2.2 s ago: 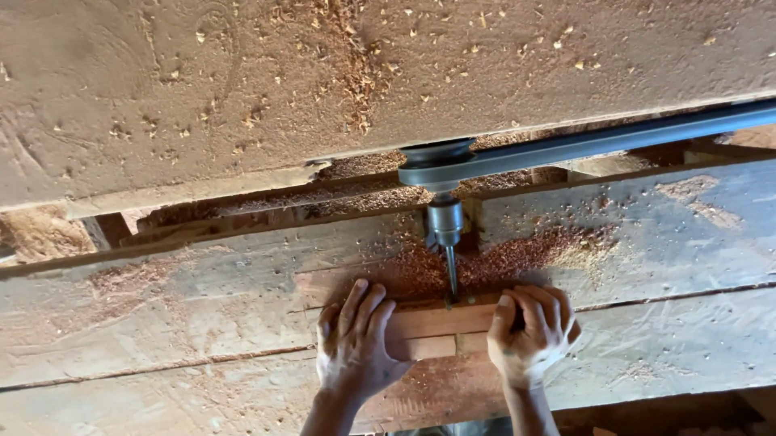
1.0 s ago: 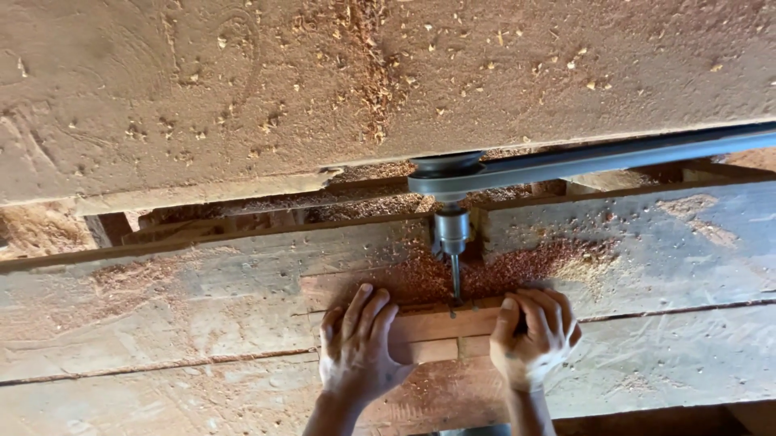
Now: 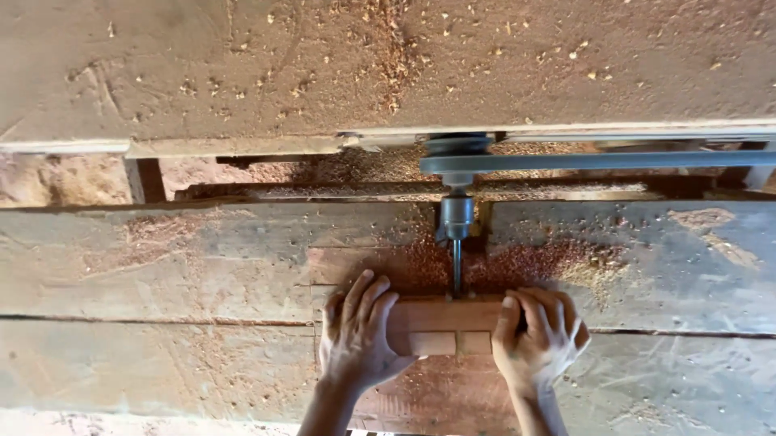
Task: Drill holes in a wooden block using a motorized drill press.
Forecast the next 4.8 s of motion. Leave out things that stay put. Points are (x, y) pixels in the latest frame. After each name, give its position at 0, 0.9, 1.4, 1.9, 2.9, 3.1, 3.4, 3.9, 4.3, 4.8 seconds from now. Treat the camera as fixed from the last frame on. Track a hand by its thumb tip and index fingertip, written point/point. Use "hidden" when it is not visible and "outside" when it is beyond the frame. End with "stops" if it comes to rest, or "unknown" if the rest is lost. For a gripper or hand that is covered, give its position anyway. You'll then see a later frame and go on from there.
left hand: (420, 348)/(391, 293) (424, 349)/(394, 284) (416, 349)/(389, 293) (412, 343)/(389, 296) (405, 353)/(392, 296) (404, 353)/(390, 297) (403, 351)/(390, 295) (404, 348)/(391, 292) (404, 345)/(391, 290) (397, 337)/(391, 285)
right hand: (513, 294)/(512, 296) (522, 287)/(516, 286) (504, 299)/(502, 300) (504, 300)/(500, 301) (503, 292)/(502, 295) (504, 289)/(502, 294) (505, 285)/(503, 290) stops

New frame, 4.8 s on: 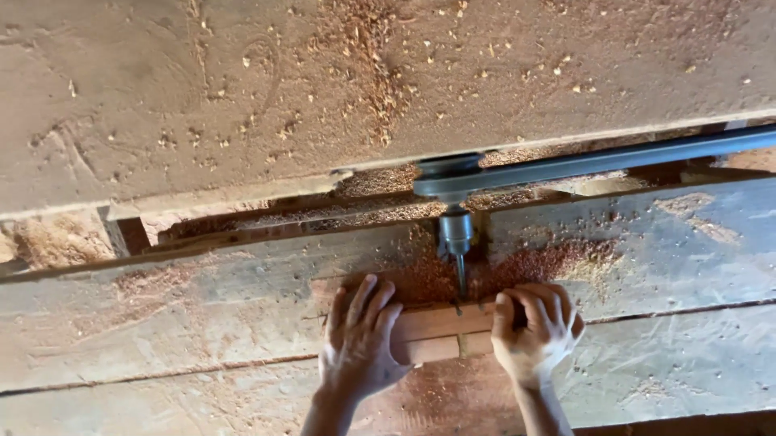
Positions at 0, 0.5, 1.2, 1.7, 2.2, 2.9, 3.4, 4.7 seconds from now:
left hand: (408, 357)/(395, 307) (406, 367)/(399, 322) (413, 360)/(391, 312) (398, 345)/(398, 307) (425, 358)/(400, 302) (409, 356)/(398, 310) (411, 363)/(395, 311) (412, 358)/(402, 312)
right hand: (507, 291)/(507, 298) (512, 310)/(513, 317) (503, 297)/(502, 306) (509, 297)/(513, 306) (513, 285)/(515, 295) (518, 298)/(516, 308) (506, 292)/(511, 302) (515, 298)/(520, 307)

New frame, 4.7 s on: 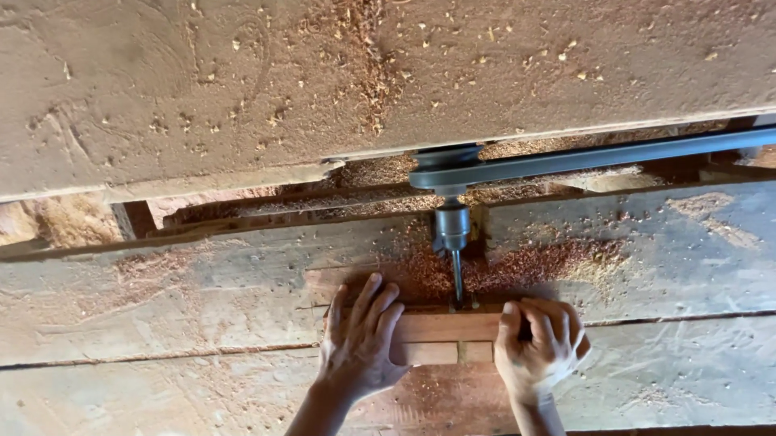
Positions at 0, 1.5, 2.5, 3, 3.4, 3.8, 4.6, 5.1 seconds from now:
left hand: (408, 356)/(399, 310) (409, 349)/(400, 302) (411, 357)/(393, 307) (411, 354)/(391, 309) (424, 364)/(398, 303) (418, 363)/(386, 303) (419, 350)/(379, 310) (413, 356)/(374, 316)
right hand: (514, 301)/(519, 310) (516, 297)/(519, 308) (513, 295)/(512, 306) (508, 295)/(509, 303) (512, 302)/(515, 304) (511, 295)/(513, 300) (501, 302)/(511, 301) (496, 318)/(512, 303)

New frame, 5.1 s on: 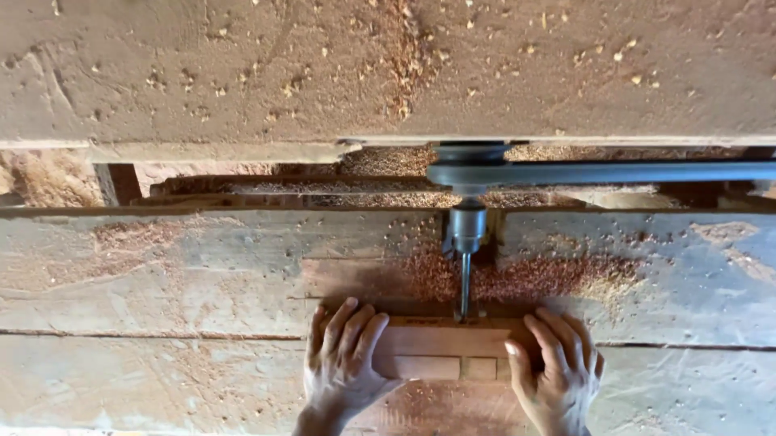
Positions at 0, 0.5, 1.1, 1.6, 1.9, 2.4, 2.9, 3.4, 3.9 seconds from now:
left hand: (418, 362)/(383, 316) (417, 367)/(379, 317) (418, 375)/(381, 315) (405, 377)/(380, 314) (409, 378)/(380, 310) (407, 366)/(381, 311) (409, 362)/(380, 308) (408, 359)/(382, 306) (409, 355)/(380, 304)
right hand: (511, 333)/(530, 320) (514, 331)/(525, 328) (520, 329)/(528, 333) (526, 319)/(530, 329) (529, 316)/(531, 327) (528, 314)/(532, 323) (529, 309)/(532, 319) stops

